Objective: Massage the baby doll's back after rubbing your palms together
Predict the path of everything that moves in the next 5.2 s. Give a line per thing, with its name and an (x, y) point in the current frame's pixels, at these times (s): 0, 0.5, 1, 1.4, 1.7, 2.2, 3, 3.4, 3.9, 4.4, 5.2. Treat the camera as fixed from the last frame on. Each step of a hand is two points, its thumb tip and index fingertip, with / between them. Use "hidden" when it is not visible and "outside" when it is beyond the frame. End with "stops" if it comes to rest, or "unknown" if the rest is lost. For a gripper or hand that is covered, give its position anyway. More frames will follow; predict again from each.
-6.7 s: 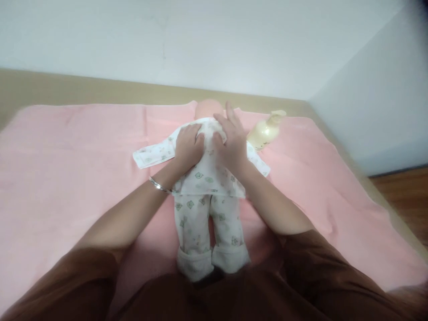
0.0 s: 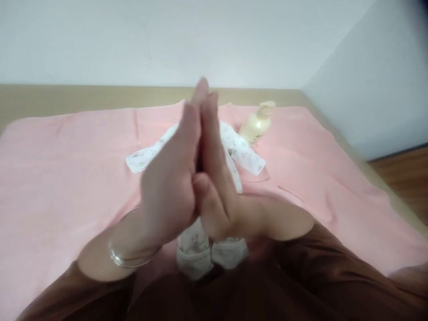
left hand: (172, 91)/(191, 71) (250, 154)/(248, 84) (215, 119)/(234, 91) (197, 121)/(208, 110) (191, 131)/(201, 131) (193, 135)/(194, 126) (189, 134)/(194, 128) (190, 136)/(194, 127) (199, 142)/(196, 129) (189, 134)/(190, 123) (193, 134)/(194, 125)
right hand: (164, 185)/(193, 109) (262, 112)/(227, 48) (224, 116)/(196, 85) (205, 118)/(194, 108) (199, 132)/(189, 127) (201, 137)/(200, 123) (193, 150)/(186, 133) (198, 143)/(201, 127) (204, 134)/(209, 120) (199, 144)/(203, 131) (203, 135)/(205, 133)

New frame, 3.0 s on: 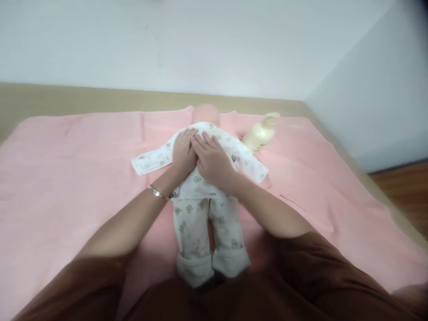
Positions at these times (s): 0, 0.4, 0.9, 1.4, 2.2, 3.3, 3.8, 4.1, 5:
left hand: (195, 139)/(200, 133) (196, 141)/(199, 132) (204, 148)/(201, 135) (195, 139)/(196, 128) (199, 140)/(200, 131) (205, 148)/(203, 135) (199, 140)/(196, 132) (204, 147)/(203, 136) (198, 140)/(199, 131)
right hand: (199, 155)/(192, 138) (203, 149)/(207, 133) (209, 140)/(215, 126) (205, 149)/(209, 137) (208, 141)/(211, 139) (209, 138)/(213, 126) (207, 147)/(209, 134) (208, 140)/(216, 128) (208, 141)/(210, 127)

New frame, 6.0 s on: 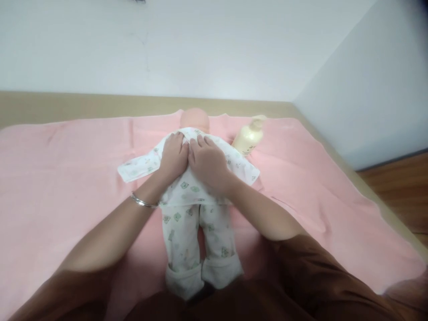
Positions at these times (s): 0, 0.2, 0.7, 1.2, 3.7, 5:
right hand: (191, 151)/(191, 140) (197, 143)/(206, 131) (195, 148)/(201, 136) (195, 146)/(193, 135) unknown

